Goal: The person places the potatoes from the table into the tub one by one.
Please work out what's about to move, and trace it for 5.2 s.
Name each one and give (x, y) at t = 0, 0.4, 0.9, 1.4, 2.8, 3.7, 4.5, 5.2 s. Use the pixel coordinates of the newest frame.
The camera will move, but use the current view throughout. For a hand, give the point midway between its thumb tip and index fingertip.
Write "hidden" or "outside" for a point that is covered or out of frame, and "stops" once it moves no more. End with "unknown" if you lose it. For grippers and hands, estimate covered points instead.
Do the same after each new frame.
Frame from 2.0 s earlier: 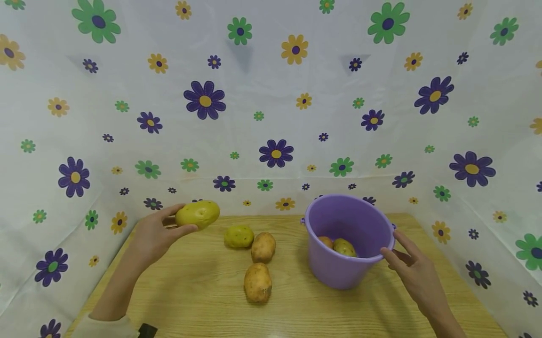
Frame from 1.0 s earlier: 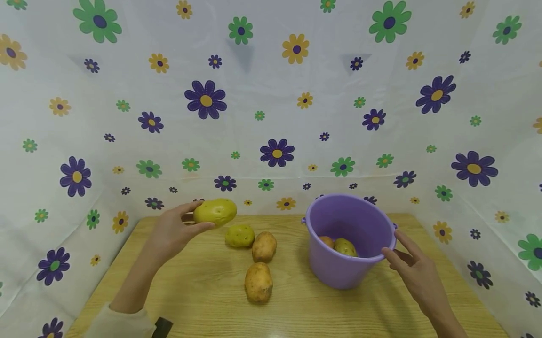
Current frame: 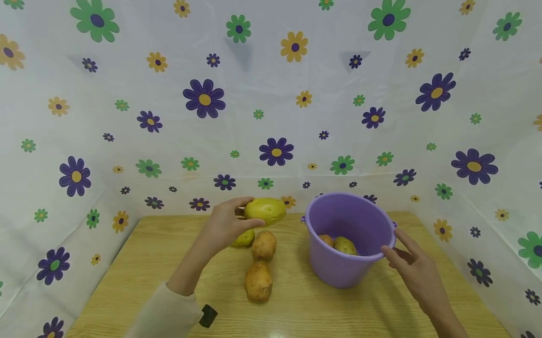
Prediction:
long yellow-green potato: (265, 210) (286, 212) (317, 218) (345, 226) (344, 244) stops
left hand: (261, 209) (283, 210) (313, 215) (339, 222) (341, 221) (285, 218) (250, 226) (251, 252)

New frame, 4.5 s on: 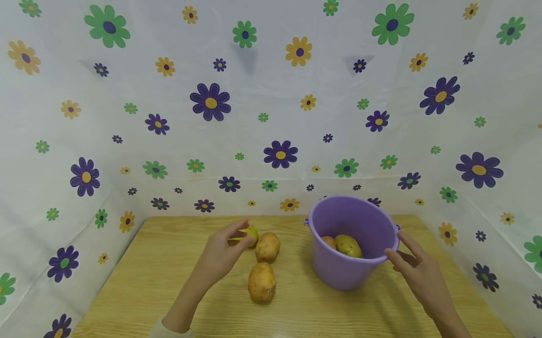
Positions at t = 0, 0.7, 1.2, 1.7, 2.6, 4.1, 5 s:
large brown potato: (262, 283) (262, 283) (262, 283) (265, 283) (271, 282) (261, 267) (253, 239)
left hand: (254, 227) (255, 253) (256, 272) (258, 277) (268, 279) (262, 264) (252, 236)

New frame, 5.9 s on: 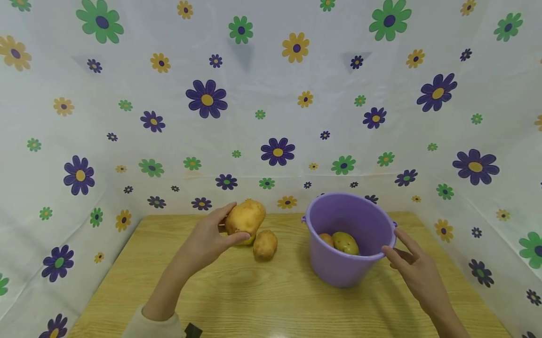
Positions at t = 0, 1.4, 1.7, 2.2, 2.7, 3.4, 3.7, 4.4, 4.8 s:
large brown potato: (245, 219) (280, 218) (290, 217) (312, 220) (331, 223) (348, 226) (356, 229) (348, 240) (348, 240)
left hand: (245, 217) (279, 216) (289, 215) (312, 218) (329, 220) (346, 222) (354, 226) (360, 231) (356, 226)

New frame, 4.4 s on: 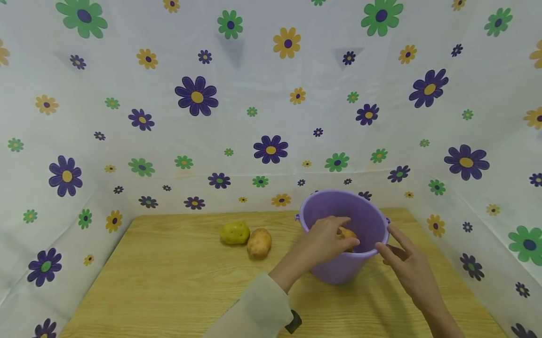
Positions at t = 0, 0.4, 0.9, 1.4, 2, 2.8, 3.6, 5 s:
left hand: (353, 228) (349, 223) (335, 219) (310, 217) (278, 218) (252, 226) (252, 241) (257, 244)

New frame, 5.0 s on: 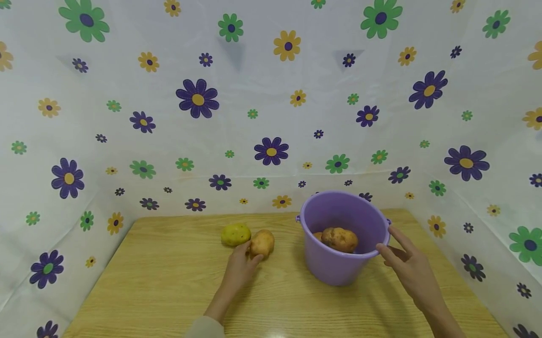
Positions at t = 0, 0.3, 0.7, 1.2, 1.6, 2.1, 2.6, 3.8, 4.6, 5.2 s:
small brown potato: (262, 244) (264, 243) (265, 242) (267, 243) (268, 246) (266, 245) (264, 238) (262, 215) (273, 208) (298, 203)
left hand: (258, 246) (261, 244) (263, 244) (265, 243) (265, 244) (264, 243) (261, 238) (257, 214) (267, 207) (293, 202)

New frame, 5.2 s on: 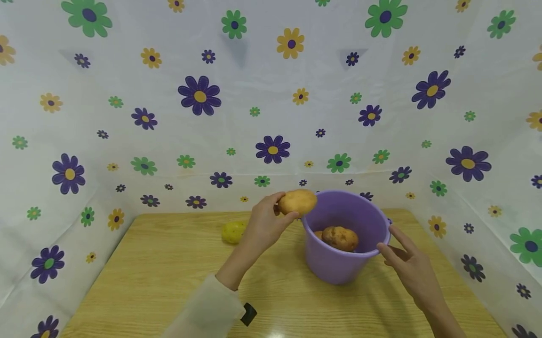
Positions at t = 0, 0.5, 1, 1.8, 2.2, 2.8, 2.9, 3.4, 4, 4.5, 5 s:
small brown potato: (297, 203) (312, 205) (326, 205) (331, 216) stops
left hand: (292, 202) (308, 202) (322, 202) (323, 200) (315, 199) (293, 202) (288, 202) (254, 205) (226, 209) (224, 215) (225, 221)

